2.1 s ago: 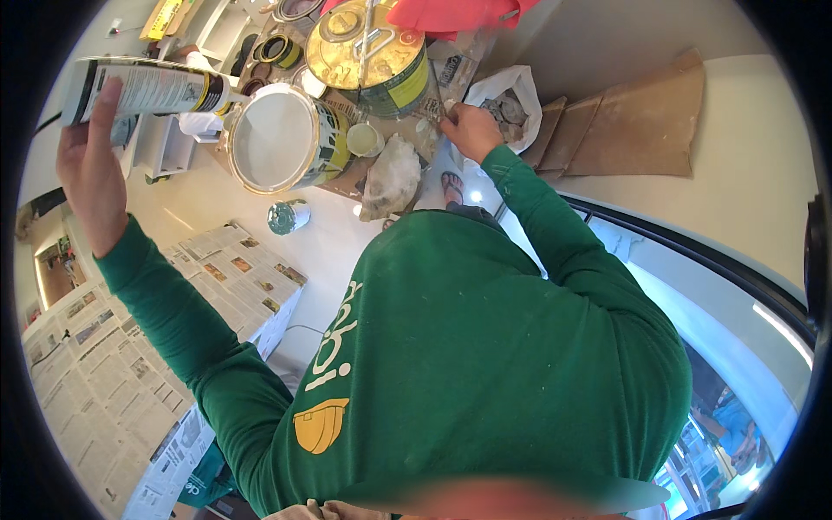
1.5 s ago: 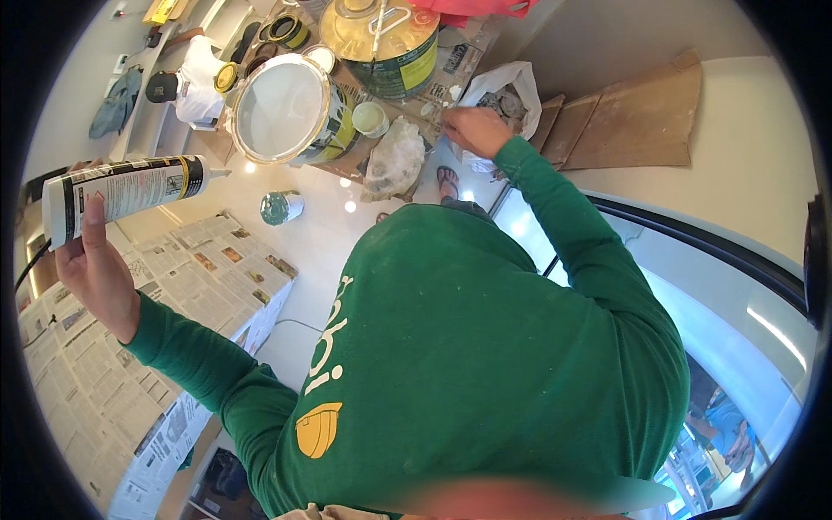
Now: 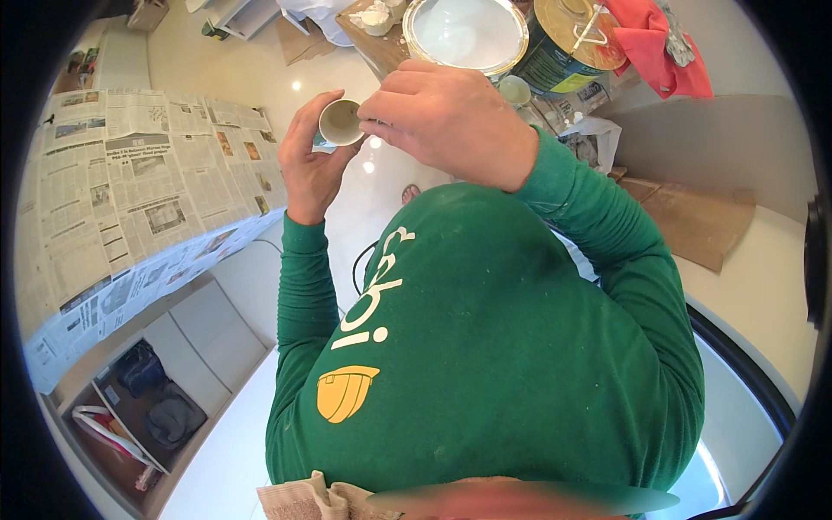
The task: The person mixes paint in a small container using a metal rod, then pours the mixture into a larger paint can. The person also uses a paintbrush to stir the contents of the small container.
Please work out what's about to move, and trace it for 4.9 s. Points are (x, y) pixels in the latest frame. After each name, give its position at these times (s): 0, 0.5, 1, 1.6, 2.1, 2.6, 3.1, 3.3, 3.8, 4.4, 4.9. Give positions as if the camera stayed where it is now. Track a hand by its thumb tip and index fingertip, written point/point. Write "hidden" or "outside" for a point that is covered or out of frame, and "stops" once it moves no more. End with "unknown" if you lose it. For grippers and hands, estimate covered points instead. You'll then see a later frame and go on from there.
white caulk cartridge tube: (341, 123) (356, 140) (360, 157) (360, 157) (363, 157) (359, 155) (351, 150) (351, 148) (357, 144) (391, 143) (398, 139)
thin black paintbrush: (358, 122) (374, 116) (351, 137) (358, 140) (369, 143) (368, 145) (361, 139) (359, 140) (379, 129) (411, 134) (420, 127)
thin white-stained paintbrush: (588, 29) (588, 29) (588, 29) (588, 29) (588, 29) (588, 29) (588, 29) (588, 29) (588, 29) (588, 38) (542, 30)
left hand: (362, 136)/(340, 93) (382, 148)/(355, 116) (377, 165)/(351, 136) (374, 168)/(350, 137) (376, 166)/(353, 135) (374, 163)/(352, 133) (367, 156)/(343, 127) (365, 155)/(342, 126) (377, 153)/(355, 125) (408, 158)/(391, 126) (414, 154)/(396, 121)
right hand: (379, 129)/(378, 116) (375, 130)/(378, 116) (348, 147)/(358, 134) (354, 148)/(370, 137) (371, 147)/(379, 139) (374, 152)/(383, 143) (365, 146)/(377, 137) (366, 149)/(376, 139) (402, 110)/(413, 93) (588, 13)/(592, 24) (557, 59)/(552, 61)

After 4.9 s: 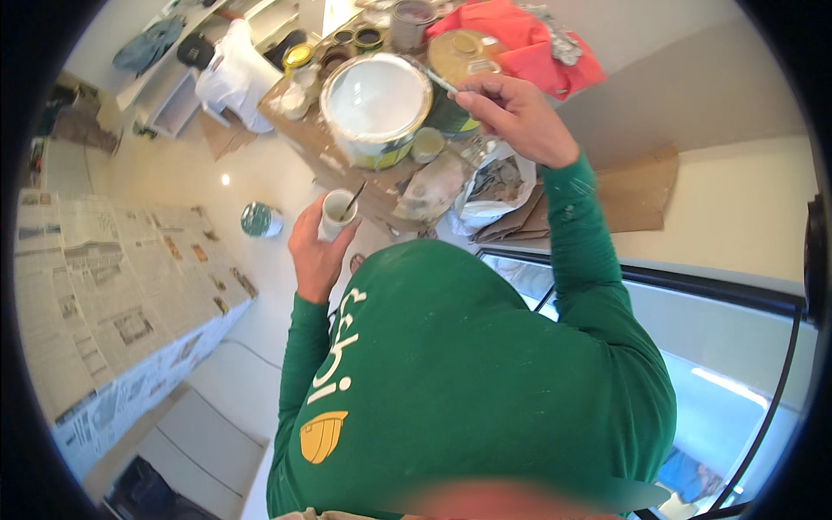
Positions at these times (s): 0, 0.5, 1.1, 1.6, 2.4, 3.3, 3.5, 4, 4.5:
white caulk cartridge tube: (337, 213) (334, 231) (353, 230) (394, 221) (502, 182) (506, 193) (505, 193) (506, 200) (506, 203)
thin black paintbrush: (354, 198) (360, 204) (368, 211) (404, 200) (516, 153) (515, 162) (515, 164) hidden hidden
thin white-stained paintbrush: (441, 82) (327, 170) (361, 212) (402, 199) (523, 157) (523, 162) (522, 164) (521, 173) (520, 178)
large gold-topped thinner can: (462, 71) (462, 71) (462, 71) (470, 83) (478, 101) (487, 113) (485, 114) (491, 121) (492, 124)
left hand: (354, 224)/(332, 197) (356, 230)/(336, 202) (372, 242)/(351, 216) (416, 235)/(395, 206) (517, 195)/(498, 170) (521, 196)/(505, 177) (519, 197)/(504, 180) (519, 203)/(505, 186) (518, 207)/(506, 189)
right hand: (458, 104)/(455, 106) (366, 209)/(360, 198) (425, 163)/(441, 132) (494, 78)/(486, 59) (503, 107)/(498, 88) (511, 142)/(504, 117) (513, 147)/(509, 125) (516, 155)/(514, 133) (517, 159)/(516, 138)

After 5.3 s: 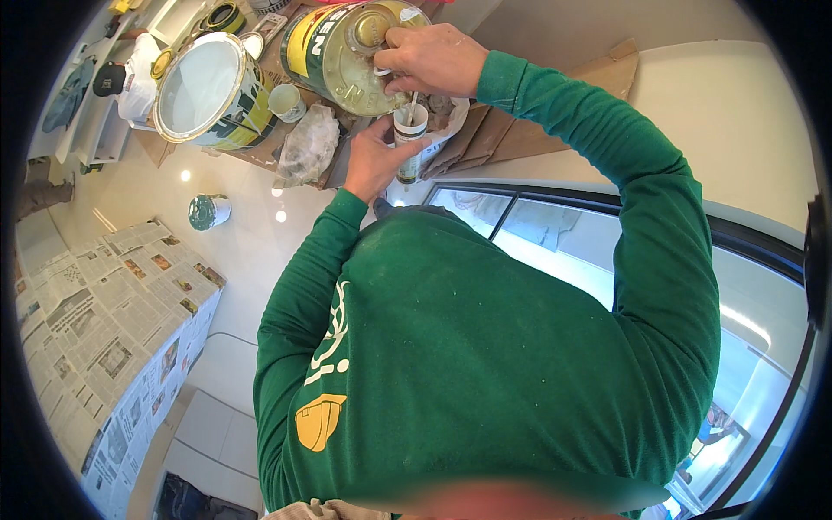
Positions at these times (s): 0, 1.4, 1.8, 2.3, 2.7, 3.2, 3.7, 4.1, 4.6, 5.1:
white caulk cartridge tube: (410, 140) (372, 111) (357, 124) (281, 219) (256, 244) (240, 252) (231, 256) (226, 257) (219, 262) (219, 258)
thin black paintbrush: hidden (351, 60) (343, 72) (280, 264) (297, 255) (230, 235) (228, 228) (218, 228) (209, 270) (207, 264)
thin white-stained paintbrush: (412, 108) (359, 64) (341, 91) (264, 164) (277, 241) (222, 246) (218, 245) (203, 249) hidden hidden
large gold-topped thinner can: (347, 57) (314, 35) (301, 43) stops
left hand: (423, 144)/(410, 124) (392, 109)/(371, 84) (382, 148)/(350, 103) (311, 220)/(262, 180) (276, 242)/(225, 216) (259, 250)/(214, 231) (252, 256)/(208, 236) (249, 255)/(204, 236) (245, 261)/(201, 244) (244, 258)/(199, 242)
right hand: (393, 86)/(387, 64) (297, 19)/outside (331, 25)/(312, 14) (255, 208)/(225, 189) (288, 259)/(240, 260) (251, 242)/(223, 227) (244, 234)/(229, 213) (222, 241)/(213, 226) (215, 275)/(205, 264) (212, 268)/(199, 259)

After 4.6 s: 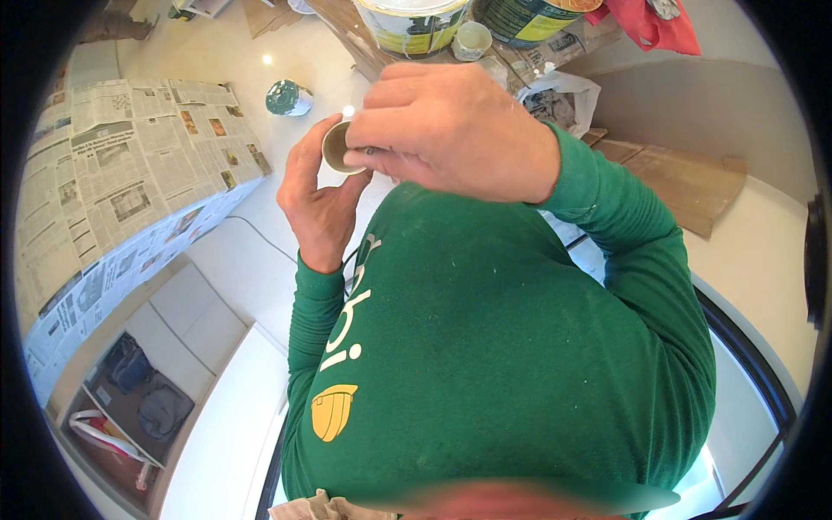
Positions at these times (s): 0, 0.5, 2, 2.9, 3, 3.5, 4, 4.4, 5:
white caulk cartridge tube: (343, 148) (346, 145) (328, 153) (384, 163) (366, 171) (309, 174) (268, 132) (222, 15) outside
thin black paintbrush: (369, 151) (371, 143) (354, 138) (380, 157) (359, 176) (282, 177) (253, 99) outside outside
left hand: (369, 162)/(336, 120) (370, 158)/(334, 117) (365, 155)/(338, 121) (387, 183)/(367, 141) (375, 190)/(351, 149) (324, 189)/(290, 159) (291, 142)/(265, 112) (234, 21)/outside unknown
right hand: (369, 160)/(372, 142) (371, 150)/(368, 134) (364, 144)/(366, 136) (378, 172)/(384, 158) (355, 182)/(359, 166) (274, 195)/(283, 173) (248, 125)/(258, 107) outside unknown

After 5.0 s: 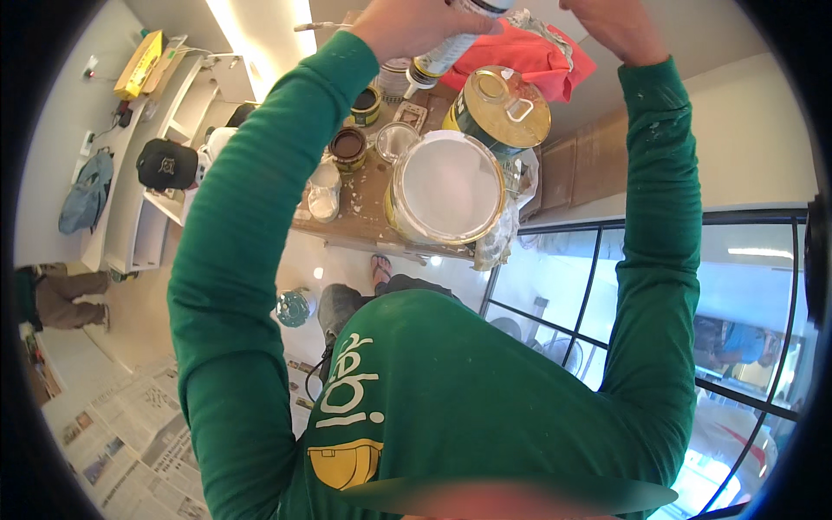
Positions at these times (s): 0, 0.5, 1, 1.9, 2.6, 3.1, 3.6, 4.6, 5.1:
white caulk cartridge tube: (449, 49) (450, 64) (466, 69) (473, 67) stops
thin black paintbrush: (472, 86) (497, 27) (502, 27) (524, 24) (522, 21) (532, 26) (552, 20) (525, 27) (554, 30)
left hand: (494, 26)/(484, 2) (477, 56)/(482, 29) (494, 62)/(490, 41) (489, 61)/(474, 31) (201, 219)/(200, 218) (299, 307)/(306, 301) (294, 292)/(302, 300) (294, 288)/(298, 293) (293, 287)/(296, 294)
right hand: outside (512, 10)/(519, 20) (506, 14)/(509, 16) (519, 18)/(527, 22) (517, 18)/(523, 25) (532, 20)/(539, 28) (593, 7)/(596, 22) (514, 27)/(523, 33) (583, 21)/(583, 32)

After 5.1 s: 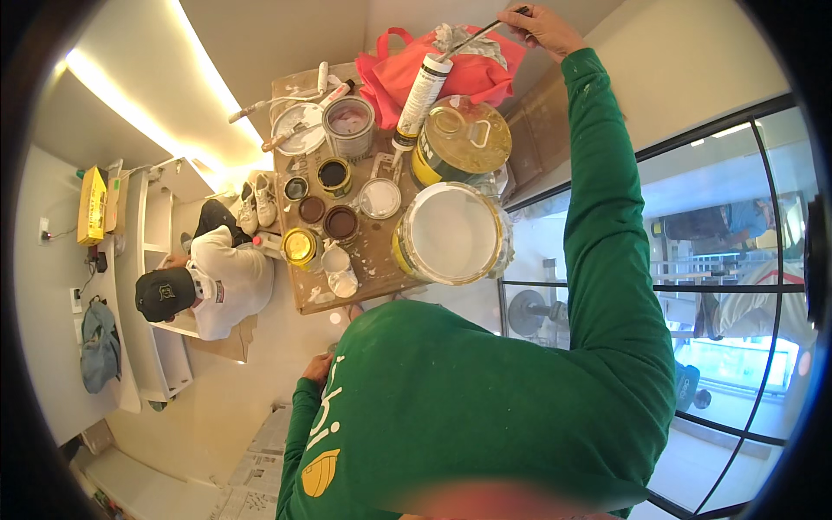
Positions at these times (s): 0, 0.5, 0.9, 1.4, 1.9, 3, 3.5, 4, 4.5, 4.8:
thin black paintbrush: (477, 34) (481, 34) (481, 34) (447, 37) (490, 27) (488, 19) (499, 25) (498, 25) (488, 29) (509, 24)
thin white-stained paintbrush: (468, 42) (472, 40) (471, 44) (440, 48) (443, 39) stops
right hand: (502, 16)/(503, 24) (512, 15)/(511, 23) (500, 18)/(501, 25) (443, 34)/(449, 30) (520, 12)/(517, 18) (494, 16)/(497, 15) (509, 14)/(515, 21) (506, 9)/(515, 14) (496, 22)/(502, 21) (521, 17)/(523, 22)

